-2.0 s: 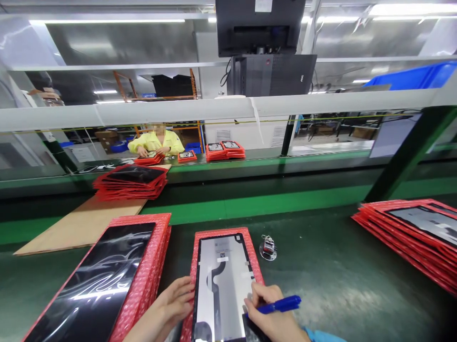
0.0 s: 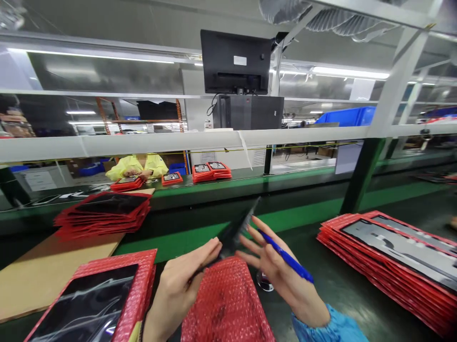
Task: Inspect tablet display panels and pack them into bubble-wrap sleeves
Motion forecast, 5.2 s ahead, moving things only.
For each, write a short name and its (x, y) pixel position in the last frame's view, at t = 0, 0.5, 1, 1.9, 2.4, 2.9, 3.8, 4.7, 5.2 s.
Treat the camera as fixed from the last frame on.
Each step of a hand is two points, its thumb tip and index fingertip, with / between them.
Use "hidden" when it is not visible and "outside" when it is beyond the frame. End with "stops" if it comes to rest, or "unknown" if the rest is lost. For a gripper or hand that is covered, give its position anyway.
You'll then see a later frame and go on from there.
blue pen: (286, 256) (299, 282) (325, 299) (278, 318) (319, 327) (300, 318) (273, 306) (326, 302) (322, 276)
tablet display panel with protective film: (230, 239) (236, 247) (241, 248) (196, 252) (191, 271) (192, 279) (206, 278) (228, 291) (254, 284)
left hand: (205, 263)/(217, 246) (245, 316)/(261, 314) (193, 241)/(188, 242) (136, 243)/(136, 242) (135, 241)/(134, 241) (142, 246)/(140, 248) (152, 264)/(164, 259) unknown
right hand: (266, 242)/(252, 222) (271, 268)/(254, 232) (296, 285)/(270, 240) (236, 315)/(223, 262) (263, 299)/(252, 282) unknown

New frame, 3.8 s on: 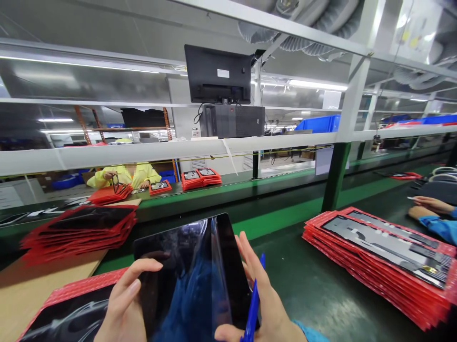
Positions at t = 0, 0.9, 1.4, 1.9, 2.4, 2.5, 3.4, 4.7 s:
blue pen: (254, 302) (299, 291) (299, 269) (284, 253) (281, 248) (282, 249) hidden (268, 274)
tablet display panel with protective film: (193, 285) (216, 293) (243, 285) (240, 290) (232, 299) (231, 301) (233, 307) (213, 334)
right hand: (217, 334)/(244, 247) (269, 274)/(279, 280) (271, 246)/(277, 240) (257, 240)/(264, 238) stops

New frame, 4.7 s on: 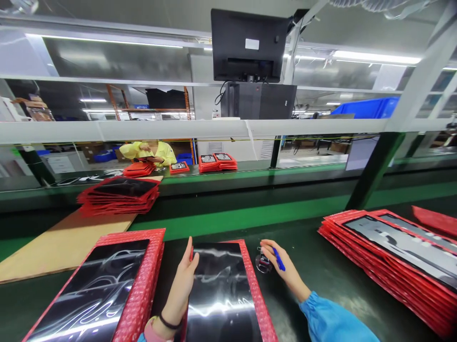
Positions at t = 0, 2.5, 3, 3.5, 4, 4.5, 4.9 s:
blue pen: (278, 257) hidden hidden (274, 327) (272, 298) (328, 278) (327, 278)
tablet display panel with protective film: (220, 294) (116, 265) stops
tablet display panel with protective film: (401, 247) (401, 247) (401, 247) (401, 247) (233, 298) (232, 274) (227, 255)
right hand: (262, 245)/(264, 242) (239, 306)/(245, 315) unknown

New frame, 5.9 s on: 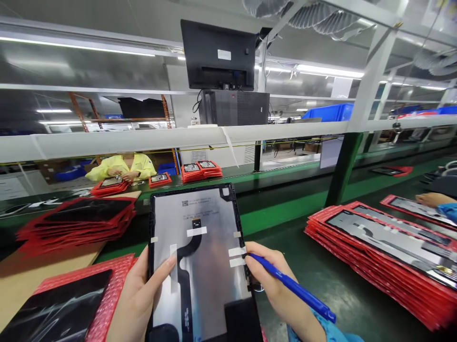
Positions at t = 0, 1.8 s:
blue pen: (291, 285) (285, 302)
tablet display panel with protective film: (200, 268) (195, 277)
left hand: (178, 251)/(167, 230) (139, 251)/(142, 248)
right hand: (244, 254)/(233, 266) (251, 293)/(234, 254)

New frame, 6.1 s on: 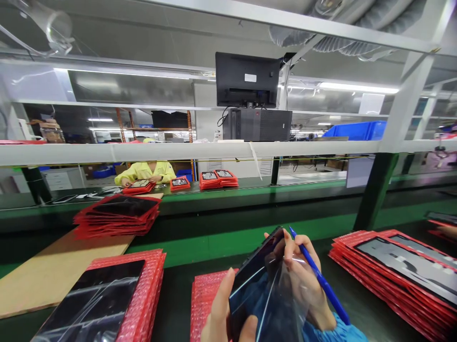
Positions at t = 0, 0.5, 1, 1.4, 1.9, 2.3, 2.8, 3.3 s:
blue pen: (320, 278) (320, 277) (318, 271) (325, 270) (322, 269) (318, 267) (317, 262) (324, 264)
tablet display panel with protective film: (258, 290) (257, 291) (259, 295) (254, 296) (252, 299) (252, 300) (253, 292) (259, 291)
right hand: (290, 256)/(295, 245) (288, 255)/(295, 244) (283, 252)/(289, 245) (295, 253)/(304, 251) (292, 253)/(302, 246) (281, 252)/(289, 238) (282, 247)/(290, 235) (288, 247)/(294, 235)

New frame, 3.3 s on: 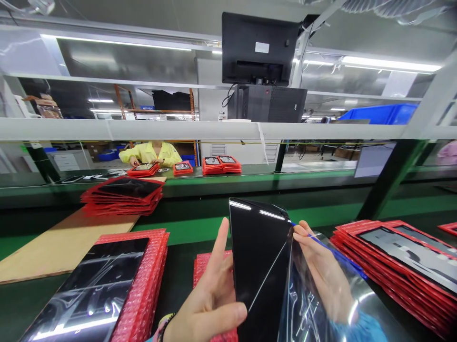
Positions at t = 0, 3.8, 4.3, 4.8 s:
blue pen: (330, 251) (270, 308) (290, 340) (279, 337)
tablet display panel with protective film: (261, 274) hidden (81, 324) (81, 324)
tablet display panel with protective film: (411, 256) (234, 277) (231, 318) (231, 318)
red bubble-wrap sleeve: (407, 258) (266, 283) outside outside
right hand: (293, 233)/(299, 221) (255, 302)/(251, 309) (258, 313)/(259, 326) (252, 334)/outside

